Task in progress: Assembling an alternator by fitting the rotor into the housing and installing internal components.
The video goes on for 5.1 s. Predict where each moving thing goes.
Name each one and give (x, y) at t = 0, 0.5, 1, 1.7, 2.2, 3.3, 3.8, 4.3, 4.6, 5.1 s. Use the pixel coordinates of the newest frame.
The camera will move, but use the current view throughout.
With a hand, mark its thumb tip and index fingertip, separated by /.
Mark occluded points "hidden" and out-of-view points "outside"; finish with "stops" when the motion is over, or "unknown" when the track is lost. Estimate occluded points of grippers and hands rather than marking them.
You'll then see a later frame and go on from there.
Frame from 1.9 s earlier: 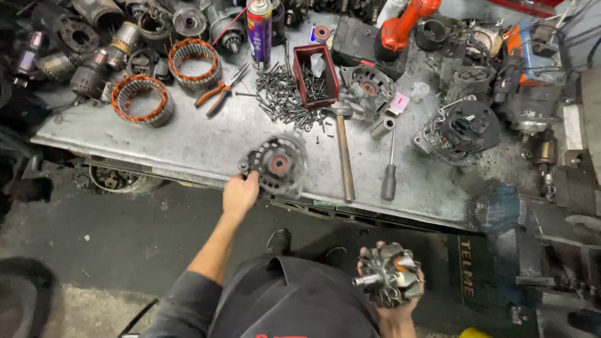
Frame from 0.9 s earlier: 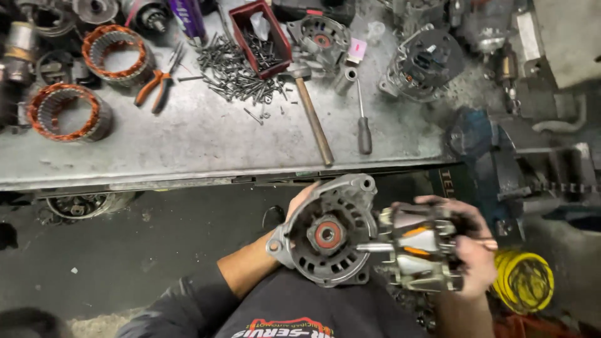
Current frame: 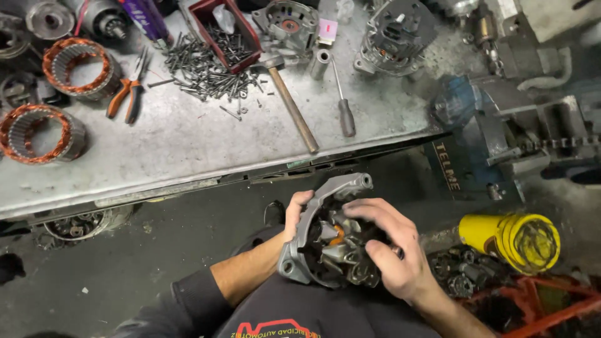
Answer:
silver alternator front housing: (321, 228) (318, 235) (318, 237) (320, 230) (326, 233) (356, 212) (310, 194) (284, 185) (397, 185) (546, 158)
claw-pole alternator rotor: (352, 246) (355, 257) (352, 260) (343, 264) (360, 257) (360, 209) (313, 194) (287, 186) (406, 184) (552, 163)
flat metal bar with holes: hidden hidden hidden hidden hidden hidden (472, 153) (373, 120) (379, 121) (379, 121)
left hand: (309, 191)/(350, 195) (310, 199)/(349, 204) (308, 198)/(349, 205) (317, 189)/(368, 207) (323, 191)/(372, 203) (326, 168)/(372, 167) unknown
right hand: (372, 252)/(352, 214) (382, 258)/(354, 227) (373, 267)/(349, 239) (361, 275)/(333, 248) (383, 258)/(361, 231) (473, 179)/(496, 157) (500, 153)/(507, 146) (392, 132)/(396, 125) (465, 170)/(446, 174) (567, 161)/(592, 130)

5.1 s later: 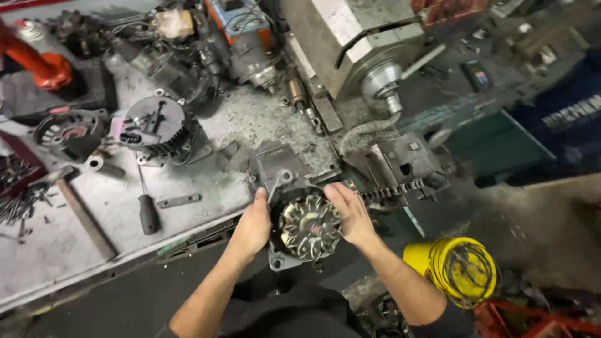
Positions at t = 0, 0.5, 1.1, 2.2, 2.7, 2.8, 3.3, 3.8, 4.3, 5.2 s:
silver alternator front housing: (302, 223) (298, 206) (305, 200) (297, 204) (301, 210) (298, 205) (298, 206) (297, 200) (307, 207) (295, 200)
claw-pole alternator rotor: (310, 228) (303, 207) (315, 199) (304, 202) (306, 210) (302, 204) (303, 203) (304, 202) (312, 208) (293, 200)
left hand: (261, 189)/(279, 215) (256, 182)/(260, 197) (269, 206)/(259, 186) (264, 209)/(259, 193) (259, 210)/(255, 194) (261, 211)/(258, 197) (261, 200)/(287, 203) (256, 207)/(247, 186) (262, 210)/(260, 193) (258, 205)/(263, 199)
right hand: (319, 224)/(328, 188) (327, 193)/(322, 171) (334, 172)/(339, 179) (313, 184)/(316, 184) (328, 192)/(330, 188) (336, 197)/(323, 180) (322, 174)/(306, 186) (317, 183)/(326, 176) (332, 200)/(329, 177) (313, 177)/(316, 179)

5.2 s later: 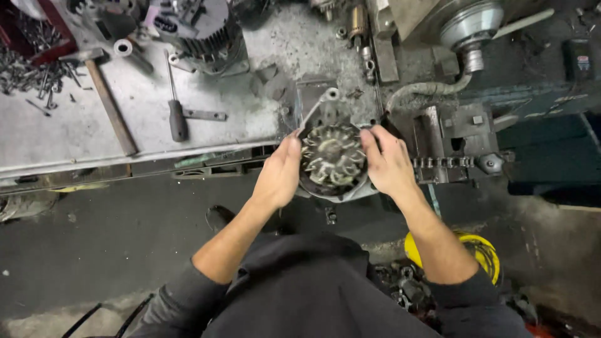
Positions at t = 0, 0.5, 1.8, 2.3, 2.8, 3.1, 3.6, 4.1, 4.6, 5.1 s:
silver alternator front housing: (334, 155) (260, 144) (320, 161) (332, 164) (332, 157) (331, 153) (330, 149) (324, 144) stops
claw-pole alternator rotor: (332, 155) (233, 142) (323, 165) (336, 167) (336, 160) (337, 157) (340, 155) (335, 139) stops
left hand: (294, 146)/(298, 141) (208, 147)/(251, 142) (287, 161)/(285, 139) (296, 157)/(291, 140) (294, 154)/(297, 141) (292, 151)/(294, 137) (314, 160)/(300, 135) (297, 132)/(307, 140) (296, 130)/(305, 142) (303, 136)/(308, 141)
right hand: (364, 138)/(366, 140) (300, 162)/(297, 144) (364, 164)/(365, 149) (375, 172)/(371, 157) (369, 165)/(368, 144) (348, 194)/(374, 159) (328, 190)/(364, 132) (318, 166)/(357, 117) (319, 166)/(370, 118) (315, 168)/(369, 118)

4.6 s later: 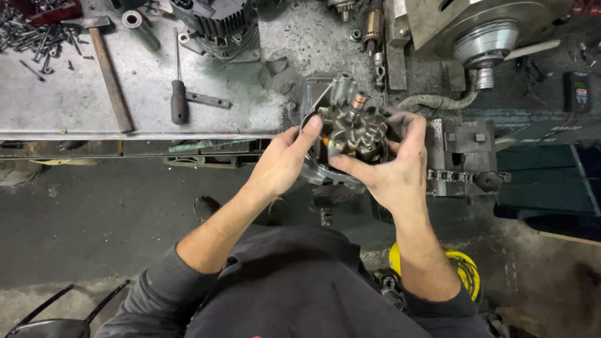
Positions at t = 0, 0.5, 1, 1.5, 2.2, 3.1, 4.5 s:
silver alternator front housing: (340, 139) (340, 140) (332, 136) (222, 143) outside outside outside
claw-pole alternator rotor: (353, 133) (354, 134) (348, 134) (235, 144) outside outside outside
left hand: (317, 120)/(318, 134) (323, 126)/(322, 133) (319, 139)/(313, 131) (186, 146)/(200, 144) outside outside outside
right hand: (334, 160)/(391, 117) (331, 161)/(390, 117) (324, 162)/(378, 106) (220, 182)/(246, 111) outside outside outside

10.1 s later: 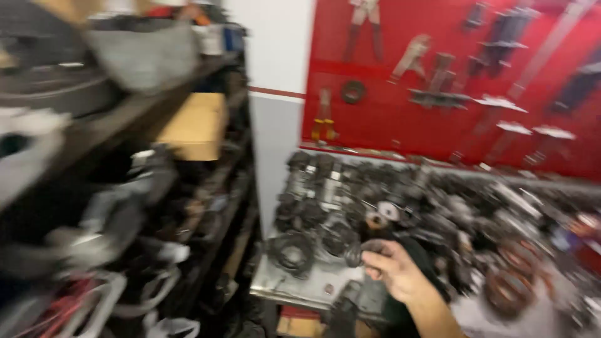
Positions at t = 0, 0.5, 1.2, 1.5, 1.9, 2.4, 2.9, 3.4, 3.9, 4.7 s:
round metal spacer washer: (355, 255) outside outside outside outside (462, 287) (414, 279) (407, 262) hidden hidden
dark green rag: (418, 268) (418, 268) (418, 268) (418, 268) (394, 253) (385, 266) (406, 272) (402, 272) (438, 259) (533, 294)
right hand: (369, 256)/(365, 254) outside outside outside outside (458, 291)/(453, 291) (417, 276)/(412, 276) (415, 310)/(410, 290) (430, 266)/(417, 256) (539, 306)/(537, 292)

